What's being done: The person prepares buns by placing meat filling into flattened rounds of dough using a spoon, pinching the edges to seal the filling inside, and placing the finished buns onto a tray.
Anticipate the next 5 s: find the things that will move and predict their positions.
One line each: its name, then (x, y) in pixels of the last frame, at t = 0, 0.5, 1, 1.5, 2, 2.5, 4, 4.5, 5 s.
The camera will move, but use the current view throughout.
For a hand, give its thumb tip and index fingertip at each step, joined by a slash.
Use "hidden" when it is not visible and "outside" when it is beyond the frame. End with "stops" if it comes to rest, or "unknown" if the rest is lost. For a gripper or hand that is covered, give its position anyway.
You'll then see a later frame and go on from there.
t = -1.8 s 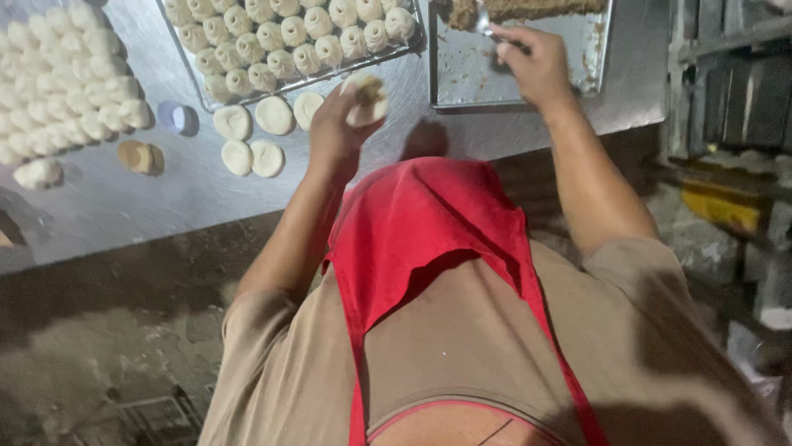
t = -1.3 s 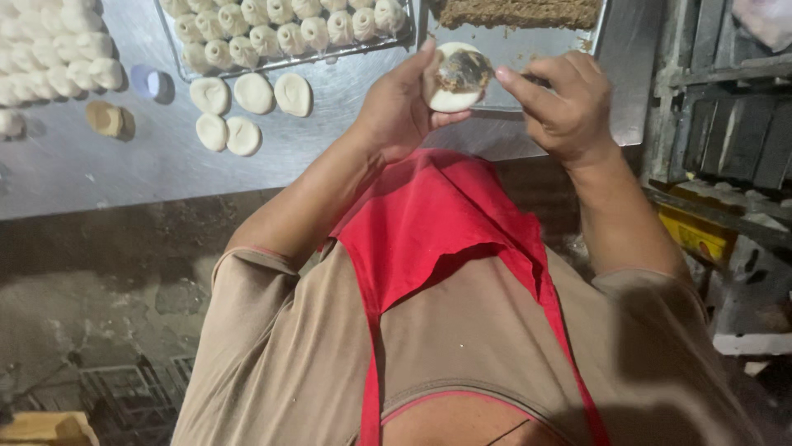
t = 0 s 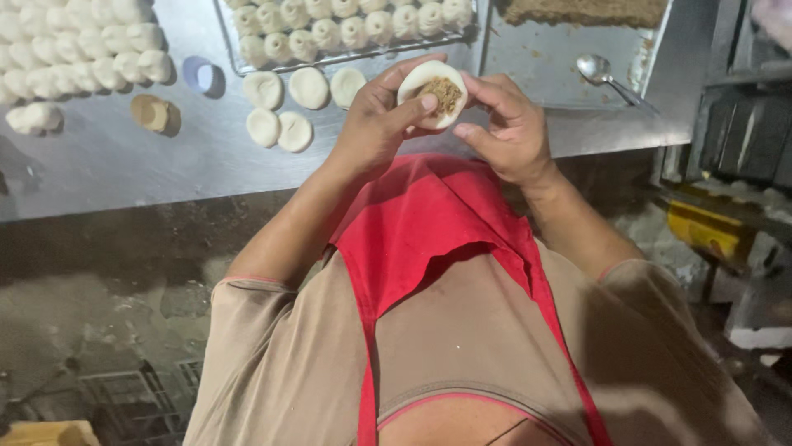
round of white bun dough: (432, 94) (436, 97) (450, 97) (432, 95) (425, 75) (432, 59) (437, 56) (430, 59) (410, 51)
left hand: (432, 99)/(440, 58) (441, 103)/(445, 62) (439, 113)/(455, 67) (427, 109)/(422, 37) (420, 92)/(400, 41) (416, 74)/(409, 43) (423, 55)/(400, 43) (417, 61)/(397, 46) (379, 55)/(377, 37)
right hand: (458, 131)/(463, 78) (456, 119)/(465, 89) (470, 110)/(482, 62) (459, 100)/(458, 82) (454, 90)/(446, 61) (455, 76)/(455, 58) (458, 59)/(455, 50) (445, 66)/(441, 58) (429, 56)/(422, 52)

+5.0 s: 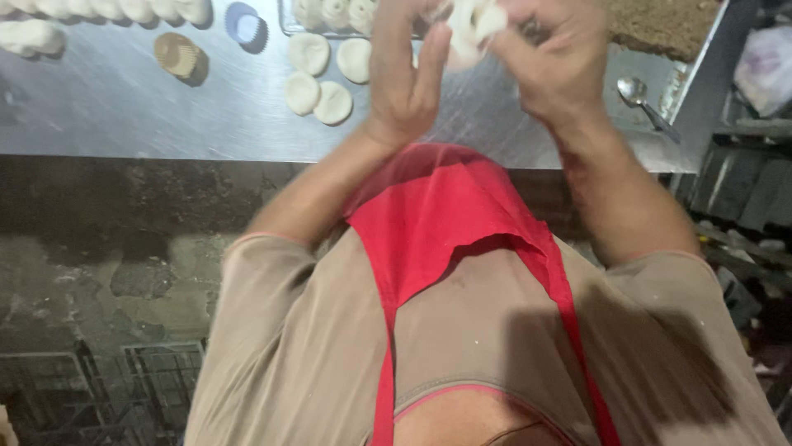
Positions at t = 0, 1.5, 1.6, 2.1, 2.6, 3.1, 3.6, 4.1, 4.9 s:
round of white bun dough: (473, 27) (450, 83) (452, 72) (440, 91) (441, 110) (440, 110) (443, 120) (418, 118) (328, 112)
left hand: (441, 26)/(441, 7) (453, 38)/(445, 44) (443, 40)/(448, 44) (454, 102)/(439, 55) (448, 144)/(442, 77) (417, 165)/(437, 77) (465, 156)/(444, 86) (429, 143)/(406, 79) (306, 99)/(317, 90)
right hand: (490, 37)/(482, 31) (470, 87)/(477, 64) (482, 83)/(473, 56) (479, 95)/(470, 71) (483, 117)/(485, 112) (472, 114)/(469, 91) (484, 121)/(482, 104) (447, 122)/(443, 102) (359, 109)/(341, 88)

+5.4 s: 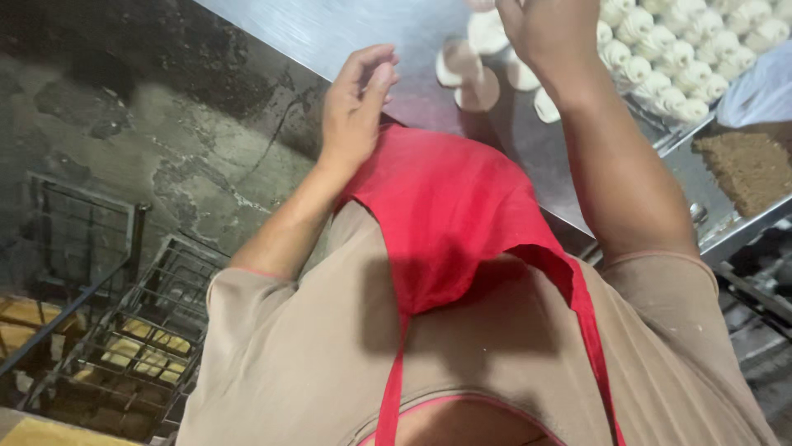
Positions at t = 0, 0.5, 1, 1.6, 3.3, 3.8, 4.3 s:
round of white bun dough: (484, 148) (488, 119) (492, 97) (563, 110) hidden hidden hidden
pale blue paper liner: hidden hidden (495, 78) (550, 102) hidden hidden hidden
left hand: (385, 72)/(387, 50) (402, 63)/(410, 51) (471, 57)/(482, 72) (553, 88)/(555, 70) (450, 6)/outside (389, 23)/(397, 8) (525, 96)/(527, 84)

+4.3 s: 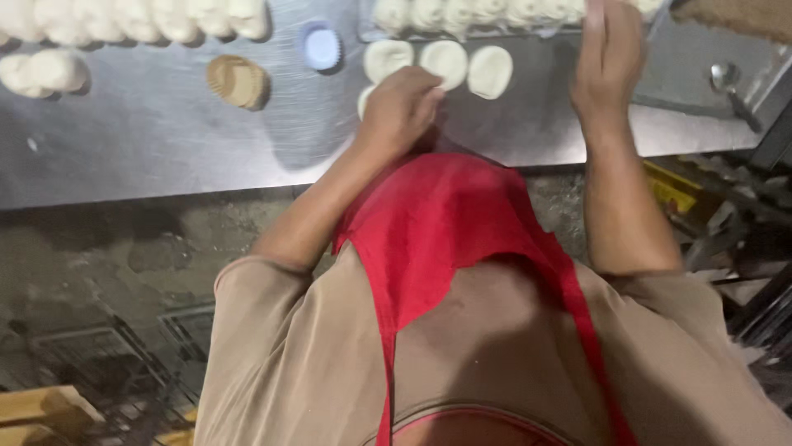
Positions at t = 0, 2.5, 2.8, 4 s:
metal spoon: (733, 92) hidden hidden (760, 139)
round of white bun dough: (490, 72) (478, 125) (494, 127) (627, 142)
left hand: (437, 91)/(437, 79) (475, 134)/(469, 101) (485, 129)/(481, 100) (618, 135)/(627, 112)

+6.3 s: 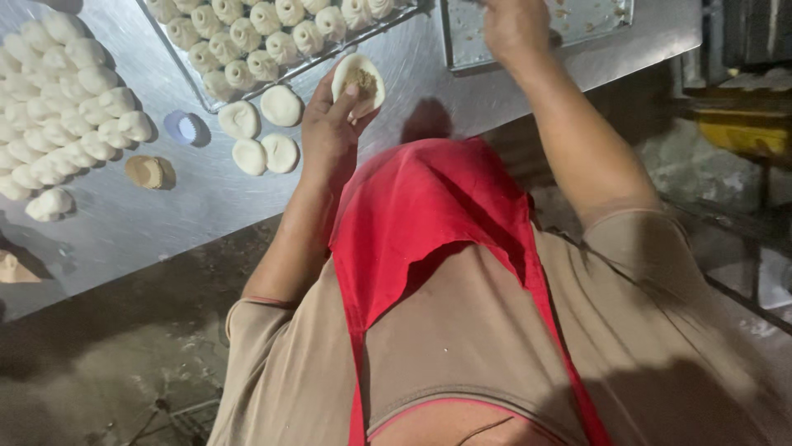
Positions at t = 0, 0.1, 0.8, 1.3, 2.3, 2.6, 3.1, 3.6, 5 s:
metal spoon: hidden (456, 3) (440, 38) (453, 76) (582, 37) stops
round of white bun dough: (358, 85) (352, 88) (407, 66) (408, 70) (405, 109) (388, 119) (361, 132) (338, 124) (344, 90)
left hand: (351, 86)/(347, 59) (347, 91)/(343, 62) (370, 55)/(405, 48) (375, 63)/(403, 43) (403, 118)/(405, 72) (385, 123)/(389, 76) (357, 146)/(346, 116) (344, 131)/(287, 99) (333, 104)/(311, 71)
right hand: (482, 11)/outside (481, 17)/(471, 4) (490, 63)/(466, 50) (499, 93)/(480, 86) (445, 129)/(426, 79) (417, 127)/(410, 96) (397, 126)/(376, 96) (378, 118)/(355, 102) (373, 93)/(350, 79)

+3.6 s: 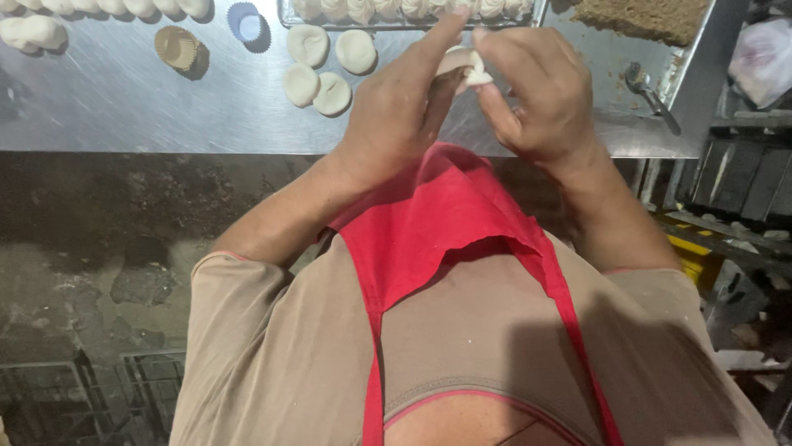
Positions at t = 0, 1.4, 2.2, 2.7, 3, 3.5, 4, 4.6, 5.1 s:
round of white bun dough: (463, 68) (473, 42) (460, 55) (459, 48) (437, 48) (431, 61) (428, 69) (436, 50) (437, 67)
left hand: (457, 79)/(450, 16) (444, 55)/(460, 9) (446, 56)/(439, 30) (441, 48)/(441, 20) (408, 32)/(416, 14) (409, 27)/(419, 27) (408, 53)/(409, 40) (424, 71)/(412, 27) (440, 109)/(411, 42)
right hand: (491, 81)/(491, 53) (498, 56)/(492, 32) (487, 64)/(485, 40) (475, 54)/(468, 32) (451, 43)/(453, 35) (451, 60)/(448, 31) (456, 73)/(454, 55) (458, 61)/(453, 43) (465, 72)/(454, 55)

